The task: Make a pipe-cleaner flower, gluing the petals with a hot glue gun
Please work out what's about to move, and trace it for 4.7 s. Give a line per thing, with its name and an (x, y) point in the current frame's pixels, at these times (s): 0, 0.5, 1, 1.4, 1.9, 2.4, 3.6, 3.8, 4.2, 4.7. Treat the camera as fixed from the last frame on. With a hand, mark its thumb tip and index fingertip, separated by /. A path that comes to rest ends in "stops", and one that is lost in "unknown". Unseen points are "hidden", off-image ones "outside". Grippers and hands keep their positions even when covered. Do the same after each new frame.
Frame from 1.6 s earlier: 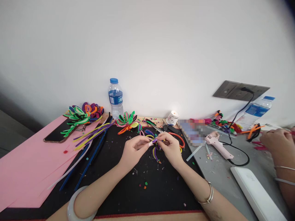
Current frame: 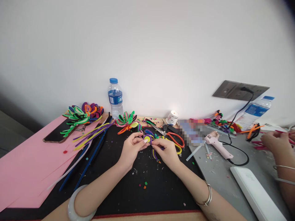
yellow and purple pipe-cleaner coil: (147, 140) (149, 140) (150, 141) (151, 143) (149, 141) (149, 141) (147, 139) (146, 139) (142, 135) (142, 135)
left hand: (147, 139)/(144, 135) (149, 141)/(146, 136) (150, 142)/(148, 136) (151, 145)/(148, 137) (149, 142)/(146, 135) (149, 141)/(146, 134) (145, 140)/(144, 132) (144, 140)/(144, 132) (141, 136)/(141, 128) (139, 137)/(142, 134)
right hand: (153, 145)/(151, 146) (153, 145)/(152, 147) (152, 145)/(158, 146) (153, 146)/(161, 145) (153, 145)/(157, 147) (152, 145)/(154, 148) (151, 151)/(146, 145) (150, 152)/(145, 145) (159, 140)/(155, 140) (176, 146)/(175, 143)

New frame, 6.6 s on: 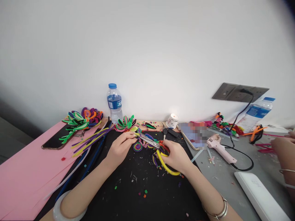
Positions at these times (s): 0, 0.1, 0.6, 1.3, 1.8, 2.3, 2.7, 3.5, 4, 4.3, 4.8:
yellow and purple pipe-cleaner coil: (136, 137) (136, 137) (136, 137) (136, 137) (136, 137) (137, 136) (137, 137) (139, 139) (140, 140) (141, 141) (147, 146)
scissors with red and yellow handles: (160, 149) (161, 149) (160, 149) (160, 149) (160, 149) (161, 149) (169, 142) (170, 143) (170, 143) (169, 143) (168, 140)
left hand: (132, 142)/(137, 142) (132, 142)/(137, 142) (133, 142)/(138, 142) (133, 141)/(137, 143) (133, 141)/(137, 143) (133, 141)/(137, 143) (134, 141)/(137, 144) (135, 143)/(139, 147) (136, 144)/(140, 148) (136, 144)/(140, 148) (142, 150)/(144, 156)
right hand: (160, 153)/(165, 152) (160, 153)/(165, 152) (161, 153)/(166, 152) (161, 154)/(166, 153) (162, 154)/(166, 153) (161, 152)/(166, 154) (169, 144)/(173, 146) (170, 147)/(175, 144) (172, 145)/(174, 143) (171, 145)/(174, 142) (167, 144)/(165, 141)

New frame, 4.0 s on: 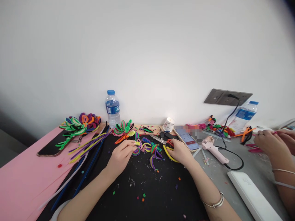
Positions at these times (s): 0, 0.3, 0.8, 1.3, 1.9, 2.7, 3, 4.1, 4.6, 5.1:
yellow and purple pipe-cleaner coil: (137, 144) (138, 144) (144, 149) (146, 152) (145, 151) (145, 152) (145, 152) (146, 156) (142, 150) (141, 149)
left hand: (134, 148)/(137, 152) (134, 148)/(138, 152) (140, 154)/(142, 159) (144, 152)/(142, 152) (144, 151)/(142, 144) (145, 154)/(145, 147) (145, 153)/(145, 148) (147, 156)/(147, 153) (142, 150)/(142, 146) (141, 149)/(141, 145)
right hand: (168, 148)/(171, 145) (168, 148)/(170, 145) (163, 147)/(161, 144) (154, 155)/(152, 155) (150, 158)/(151, 160) (153, 155)/(154, 157) (153, 154)/(154, 156) (156, 150)/(156, 152) (189, 135)/(187, 132) (209, 151)/(213, 146)

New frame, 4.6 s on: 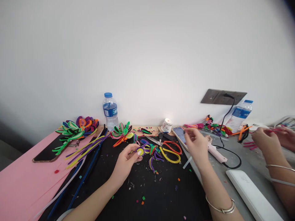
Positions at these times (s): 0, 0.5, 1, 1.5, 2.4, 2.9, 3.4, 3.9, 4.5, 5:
pink hot glue gun: (213, 150) (208, 145) (206, 132) (174, 148) (165, 152) (167, 151) (168, 150) (169, 151) (165, 152) (169, 150)
right hand: (187, 136)/(185, 132) (208, 150)/(211, 145) (202, 138)/(206, 135) (175, 151)/(168, 149) (166, 157)/(164, 159) (166, 156)/(165, 157) (167, 155)/(165, 156) (167, 156)/(164, 154) (164, 159)/(162, 158) (166, 155)/(167, 158)

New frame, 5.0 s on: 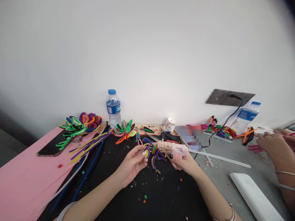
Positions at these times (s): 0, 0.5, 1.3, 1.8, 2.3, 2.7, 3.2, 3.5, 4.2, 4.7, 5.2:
pink hot glue gun: (174, 150) (170, 152) (170, 153) (172, 151) (170, 152) (170, 152) (171, 151) (174, 151) (187, 137) (207, 138) (210, 143)
right hand: (169, 155)/(170, 158) (167, 158)/(166, 159) (166, 159)/(164, 157) (167, 157)/(166, 156) (166, 159)/(168, 163) (166, 158)/(169, 162) (167, 157)/(165, 156) (168, 155)/(164, 149) (180, 142)/(178, 139) (204, 142)/(210, 141) (211, 148)/(215, 145)

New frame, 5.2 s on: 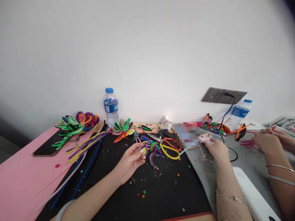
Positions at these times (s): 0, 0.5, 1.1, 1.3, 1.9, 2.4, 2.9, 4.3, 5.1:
yellow and purple pipe-cleaner coil: (144, 150) (148, 156) (147, 154) (146, 153) (145, 151) (144, 150) (144, 149) (142, 148) (143, 147)
right hand: (206, 144)/(210, 141) (182, 137)/(174, 135) (162, 152)/(152, 149) (161, 154)/(152, 149) (157, 157)/(149, 148) (156, 157)/(148, 147) (155, 157)/(148, 147) (152, 159)/(146, 145) (151, 159)/(146, 147)

